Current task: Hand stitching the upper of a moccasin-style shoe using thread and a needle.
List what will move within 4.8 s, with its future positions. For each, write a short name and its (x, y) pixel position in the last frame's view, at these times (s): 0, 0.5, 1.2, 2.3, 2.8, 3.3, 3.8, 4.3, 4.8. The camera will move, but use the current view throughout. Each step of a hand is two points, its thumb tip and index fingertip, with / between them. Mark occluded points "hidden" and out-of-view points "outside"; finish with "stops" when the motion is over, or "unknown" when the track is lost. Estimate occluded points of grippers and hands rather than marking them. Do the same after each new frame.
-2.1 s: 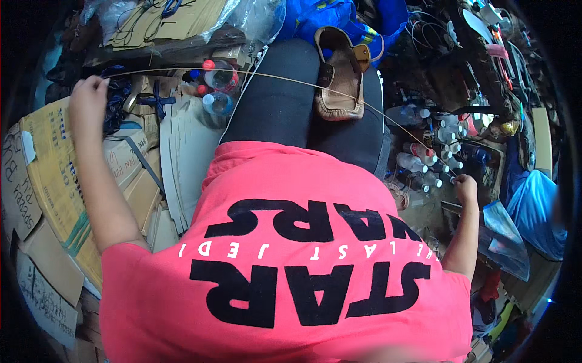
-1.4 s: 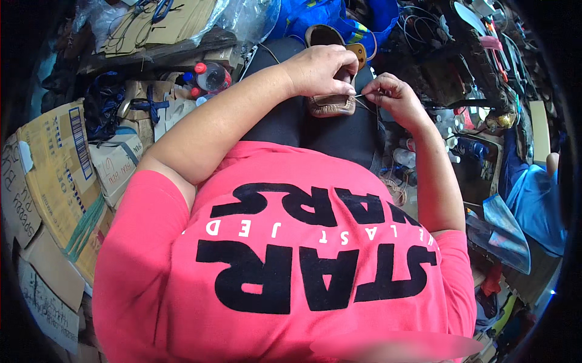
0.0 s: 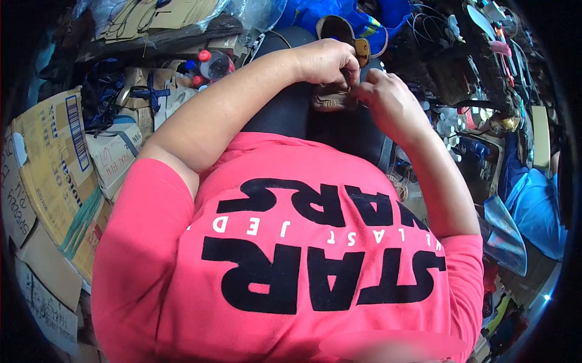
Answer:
brown leather moccasin shoe: (335, 89) (341, 66) (341, 66) (345, 63) (341, 33) (341, 89) stops
long tan thread: (353, 94) (363, 100) (368, 96) (290, 65) (282, 59) (372, 104) (366, 101) stops
metal sewing needle: hidden hidden hidden hidden hidden (382, 95) (369, 94) stops
left hand: (340, 88)/(350, 83) (287, 72)/(295, 61) (325, 23)/(320, 46) (329, 110)/(332, 95) (361, 83)/(356, 65) (356, 82)/(356, 72) (356, 85)/(359, 79) (356, 83)/(363, 84) (357, 85)/(365, 84)
right hand: (368, 99)/(358, 93) (483, 118)/(470, 101) (395, 117)/(399, 126) (358, 74)/(366, 82) (363, 94)/(369, 101) (394, 112)/(391, 109) (386, 104)/(376, 95) (388, 103)/(378, 95) (386, 96)/(376, 90)

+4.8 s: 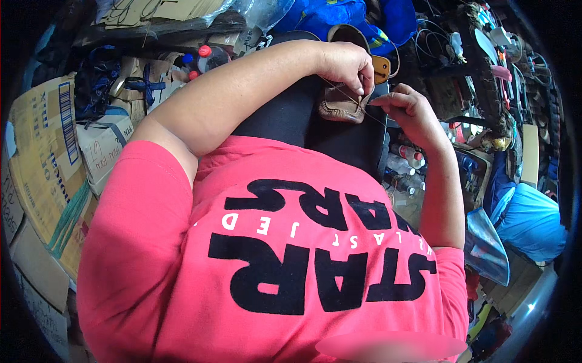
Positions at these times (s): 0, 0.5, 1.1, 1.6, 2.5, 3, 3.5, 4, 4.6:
brown leather moccasin shoe: (343, 100) (341, 101) (347, 76) (348, 75) (351, 72) (351, 73) (351, 73) (350, 73) (350, 60)
long tan thread: (366, 112) (363, 109) (344, 93) (350, 98) (351, 96) (352, 92) (350, 88) (349, 87) (301, 42)
metal sewing needle: hidden hidden (337, 102) (349, 98) hidden hidden (344, 96) (349, 97) hidden
left hand: (356, 96)/(363, 95) (353, 99)/(362, 96) (318, 93)/(333, 92) (333, 93)/(344, 93) (334, 96)/(337, 94) (337, 95)/(341, 96) (333, 99)/(338, 96) (332, 99)/(337, 95) (345, 102)/(343, 97)
right hand: (384, 108)/(374, 102) (375, 112)/(369, 104) (372, 118)/(365, 106) (376, 106)/(366, 100) (375, 112)/(365, 100) (374, 112)/(364, 99) (375, 112)/(366, 101) (369, 112)/(364, 98) (362, 107)/(363, 105)

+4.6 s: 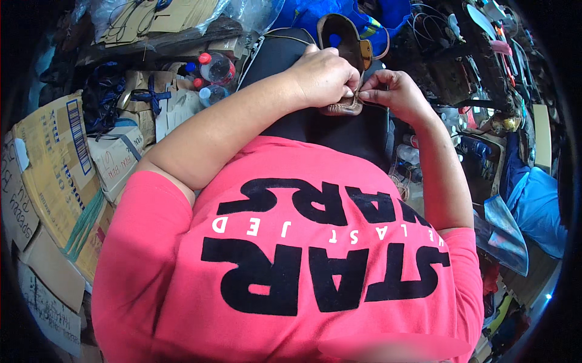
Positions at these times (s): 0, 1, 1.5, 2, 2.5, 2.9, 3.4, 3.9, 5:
brown leather moccasin shoe: (344, 51) (339, 59) (340, 68) (340, 68) (340, 68) (340, 96) (341, 96) (339, 46) (335, 68)
long tan thread: (296, 39) (302, 44) (335, 86) (330, 85) (346, 89) (374, 97) (371, 98) (358, 94) (359, 92)
metal sewing needle: hidden hidden (409, 97) (395, 103) (401, 101) (364, 90) (363, 93) hidden hidden
left hand: (346, 93)/(344, 89) (343, 102)/(342, 95) (263, 84)/(265, 80) (269, 91)/(267, 84) (300, 74)/(309, 55) (353, 90)/(355, 79) (354, 91)/(356, 87) (346, 95)/(356, 93) (286, 65)/(272, 64)
right hand: (364, 97)/(365, 95) (382, 93)/(382, 88) (417, 97)/(416, 95) (405, 112)/(407, 111) (414, 110)/(412, 104) (375, 89)/(372, 85) (373, 96)/(369, 90) (378, 102)/(366, 96) (485, 120)/(469, 97)

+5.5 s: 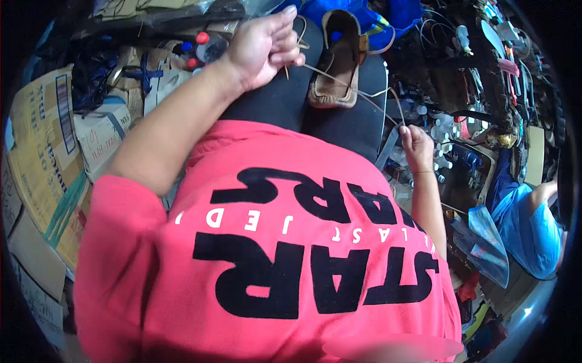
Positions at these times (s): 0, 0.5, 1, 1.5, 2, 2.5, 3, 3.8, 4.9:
brown leather moccasin shoe: (336, 62) (340, 81) (335, 81) (346, 38) (342, 91) (340, 91) (341, 91) (340, 92) (343, 70)
long tan thread: (355, 91) (371, 95) (366, 97) (297, 18) (365, 110) (358, 102) (357, 99) (358, 99) (309, 79)
left hand: (292, 8)/(270, 38) (362, 62)/(349, 34) (364, 80)/(352, 64) (362, 91)/(358, 79) (361, 89)/(357, 82) (357, 88)/(363, 86) (358, 88)/(364, 87) (352, 93)/(361, 88) (266, 59)/(271, 54)
right hand: (398, 127)/(404, 137) (429, 113)/(428, 106) (390, 179)/(397, 184) (364, 110)/(370, 107) (391, 122)/(390, 114) (386, 113)/(377, 103) (382, 111)/(375, 100) (372, 106)/(366, 97) (376, 119)/(364, 104)

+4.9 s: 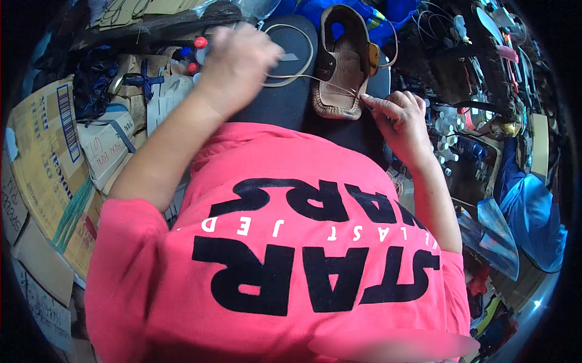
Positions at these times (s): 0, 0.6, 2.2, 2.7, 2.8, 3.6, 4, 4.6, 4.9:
brown leather moccasin shoe: (343, 65) (348, 65) (345, 67) (344, 67) (345, 66) (345, 68) (344, 67) (350, 58) (347, 51)
long tan thread: (309, 76) (273, 44) (307, 45) (283, 41) (284, 40) (296, 42) (297, 41) (306, 44) (309, 42)
metal sewing needle: (287, 57) (352, 91) (341, 91) (348, 94) (348, 96) (346, 97) (346, 97) hidden hidden
left hand: (266, 59)/(270, 53) (331, 89)/(339, 86) (324, 89)/(333, 83) (330, 91)/(336, 87) (331, 94)/(337, 90) (327, 96)/(334, 94) (326, 94)/(335, 95) (343, 93)/(343, 86) (348, 93)/(345, 85)
right hand: (379, 114)/(366, 99) (379, 108)/(367, 96) (376, 111)/(366, 94) (377, 108)/(365, 98) (376, 109)/(364, 97) (375, 111)/(364, 98) (375, 111)/(364, 98) (371, 102)/(365, 89) (359, 97)/(361, 94)

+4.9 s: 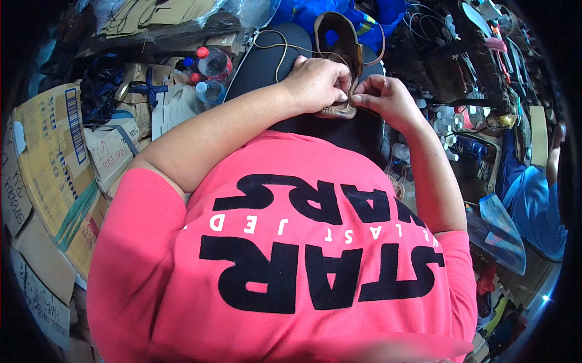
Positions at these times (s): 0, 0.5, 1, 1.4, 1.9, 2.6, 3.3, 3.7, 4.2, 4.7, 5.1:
brown leather moccasin shoe: (340, 54) (340, 58) (339, 58) (336, 60) (335, 64) (335, 64) (335, 87) (338, 45) (338, 46) (332, 90) (334, 64)
long tan thread: (305, 49) (300, 46) (320, 54) (319, 55) (352, 92) (324, 85) (359, 97) (351, 95) (350, 94) (339, 92) (359, 92)
metal sewing needle: hidden hidden (390, 84) (409, 78) (435, 70) (451, 146) hidden hidden hidden hidden hidden
left hand: (343, 96)/(341, 89) (335, 88)/(333, 85) (338, 96)/(340, 94) (329, 97)/(331, 95) (292, 81)/(290, 72) (164, 65)/(161, 54) (349, 94)/(347, 85) (343, 94)/(350, 91) (337, 96)/(349, 91) (337, 87)/(346, 78) (298, 108)/(310, 83)
right hand: (354, 99)/(357, 96) (374, 105)/(378, 101) (397, 79)/(396, 75) (371, 99)/(362, 94) (446, 72)/(437, 70) (448, 152)/(448, 151) (372, 96)/(367, 91) (369, 101)/(362, 95) (372, 103)/(362, 98) (360, 97)/(352, 92) (435, 99)/(426, 105)

